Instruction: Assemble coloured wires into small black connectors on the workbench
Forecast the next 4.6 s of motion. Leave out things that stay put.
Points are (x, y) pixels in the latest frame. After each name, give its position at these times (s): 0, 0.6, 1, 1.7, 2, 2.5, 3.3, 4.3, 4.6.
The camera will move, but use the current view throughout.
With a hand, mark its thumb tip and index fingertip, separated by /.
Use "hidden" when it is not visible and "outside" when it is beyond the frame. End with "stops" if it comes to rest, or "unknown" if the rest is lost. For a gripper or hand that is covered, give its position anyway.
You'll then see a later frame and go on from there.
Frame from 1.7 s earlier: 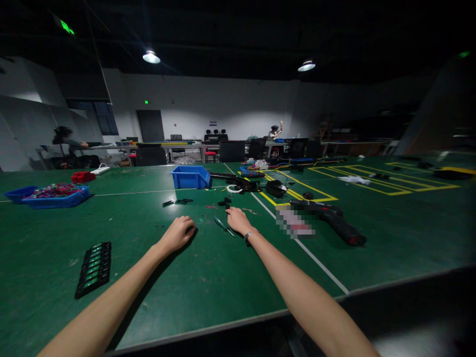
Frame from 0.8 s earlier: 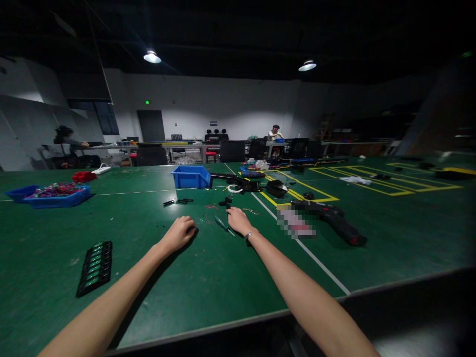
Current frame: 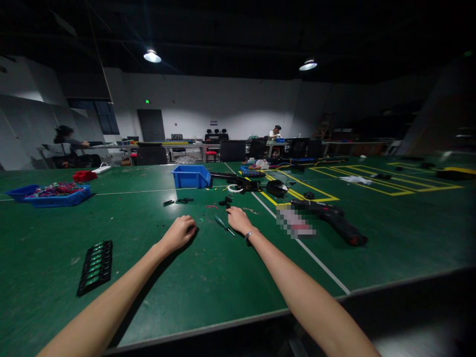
left hand: (196, 228)/(197, 231) (198, 230)/(198, 231) (198, 229)/(196, 230) (197, 227)/(196, 228) (197, 226)/(197, 228) (197, 227)/(196, 228) (197, 226)/(197, 230) (195, 221)/(198, 219) (195, 221)/(198, 219)

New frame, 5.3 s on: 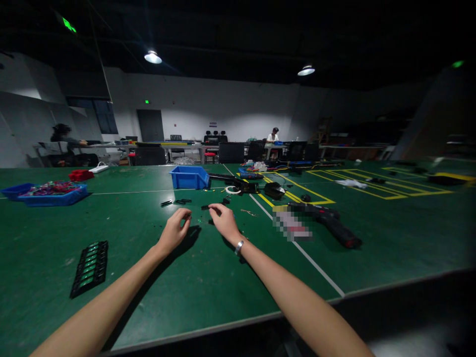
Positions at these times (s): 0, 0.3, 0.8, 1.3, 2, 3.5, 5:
small black connector housing: (206, 207) (198, 213) (196, 215) (197, 214) (199, 217) stops
right hand: (212, 210)/(208, 207) (205, 214)/(200, 214) (202, 216)/(198, 216) (203, 214)/(199, 214) (201, 220)/(197, 212) (201, 217)/(197, 214) (201, 218)/(197, 216)

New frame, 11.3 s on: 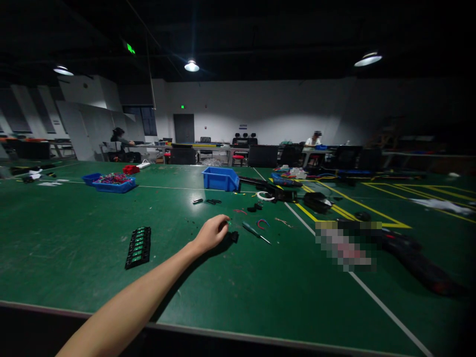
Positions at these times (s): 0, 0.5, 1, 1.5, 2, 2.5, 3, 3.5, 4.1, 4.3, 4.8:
small black connector housing: (234, 237) (234, 237) (234, 237) (234, 237) (232, 234) (231, 230) stops

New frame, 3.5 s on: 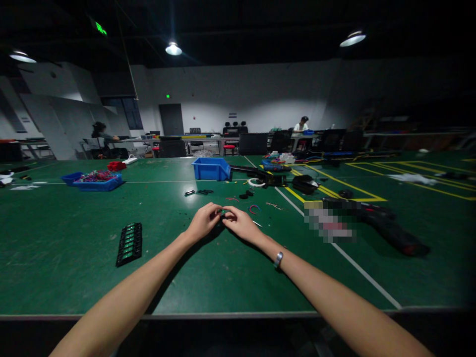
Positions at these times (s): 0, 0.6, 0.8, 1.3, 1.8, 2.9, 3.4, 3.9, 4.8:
tiny green circuit board: (222, 212) (222, 214) (223, 214) (223, 214) (224, 214) (227, 214) (227, 213) (231, 214) (232, 216)
left hand: (221, 215)/(225, 212) (220, 215)/(222, 216) (222, 217)/(223, 218) (223, 218)/(225, 215) (222, 218)/(225, 216) (222, 219)/(228, 215) (224, 219)/(227, 212) (226, 226)/(227, 223) (226, 222)/(226, 219)
right hand: (225, 222)/(220, 210) (224, 223)/(221, 217) (225, 219)/(222, 217) (227, 217)/(224, 218) (227, 215)/(224, 218) (229, 210)/(228, 220) (230, 211)/(229, 221) (233, 207)/(231, 215) (233, 207)/(231, 213)

